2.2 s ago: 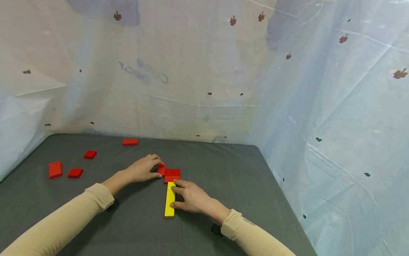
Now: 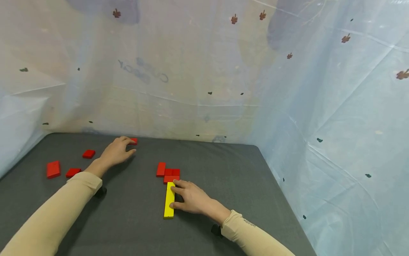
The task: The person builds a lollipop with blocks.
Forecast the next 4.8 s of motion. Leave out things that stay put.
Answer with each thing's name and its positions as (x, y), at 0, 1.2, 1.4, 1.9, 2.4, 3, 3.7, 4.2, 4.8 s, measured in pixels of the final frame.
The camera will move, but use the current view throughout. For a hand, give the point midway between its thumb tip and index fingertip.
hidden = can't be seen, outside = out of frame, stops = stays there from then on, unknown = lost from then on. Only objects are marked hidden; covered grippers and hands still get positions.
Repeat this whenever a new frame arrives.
red rectangular block: (134, 141) (136, 148) (137, 149) (136, 150) (137, 152) (151, 152) (171, 155) (182, 161) (185, 169)
left hand: (132, 148) (137, 152) (138, 151) (132, 150) (134, 152) (147, 153) (167, 157) (179, 162) (182, 169)

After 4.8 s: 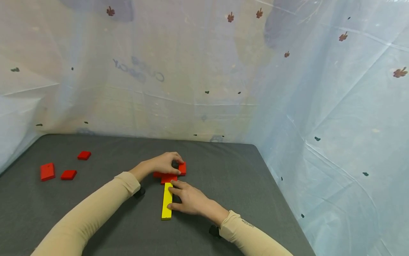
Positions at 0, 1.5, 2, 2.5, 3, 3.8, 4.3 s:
left hand: (180, 170) (179, 170) (178, 167) (158, 160) (126, 156) (86, 152) (79, 155)

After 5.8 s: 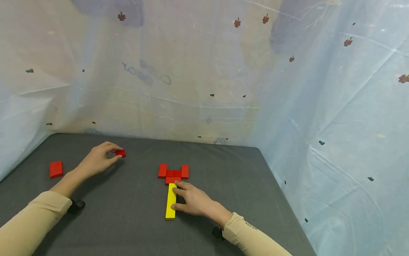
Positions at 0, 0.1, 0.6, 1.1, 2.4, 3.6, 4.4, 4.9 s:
small red square block: (121, 153) (125, 154) (143, 157) (159, 159) (172, 167) stops
left hand: (118, 155) (122, 156) (140, 159) (157, 161) (169, 168) (167, 163) (134, 157) (107, 161)

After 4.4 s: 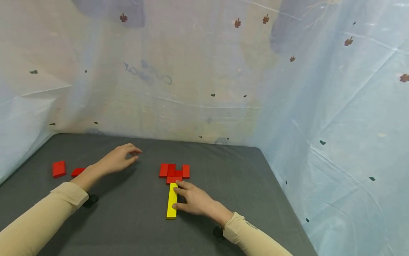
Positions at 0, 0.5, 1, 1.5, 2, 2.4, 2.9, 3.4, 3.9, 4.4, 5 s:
small red square block: (78, 171) (78, 171) (78, 171) (79, 173) (80, 174) (81, 176) (84, 175) (108, 166) (131, 160) (152, 157) (171, 160)
left hand: (136, 156) (109, 160) (86, 166) (75, 174) (77, 175) (77, 178) (80, 177) (103, 168) (127, 162) (147, 159) (167, 162)

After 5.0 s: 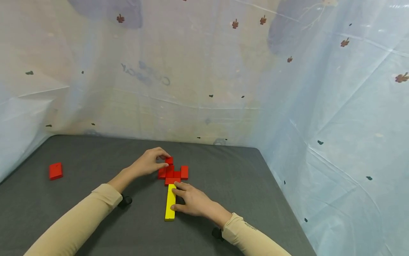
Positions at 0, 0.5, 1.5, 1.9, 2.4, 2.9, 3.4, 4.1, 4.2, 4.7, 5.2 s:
small red square block: (169, 161) (177, 165) (178, 168) (179, 167) (179, 169) (178, 169) hidden hidden hidden (177, 169) (177, 169)
left hand: (165, 163) (174, 167) (175, 168) (175, 168) (176, 168) (175, 169) (183, 169) (184, 170) (184, 170) (180, 165) (149, 161)

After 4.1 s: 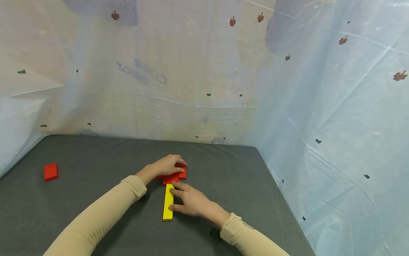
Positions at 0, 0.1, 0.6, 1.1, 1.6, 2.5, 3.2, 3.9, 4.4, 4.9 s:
red rectangular block: (50, 172) (50, 172) (50, 172) (50, 172) (50, 172) (51, 173) (55, 176) (59, 177) (81, 164) (114, 156)
left hand: (182, 170) (182, 169) (178, 165) (147, 161) (96, 164) (51, 173) (54, 175) (49, 179) (74, 167) (108, 158)

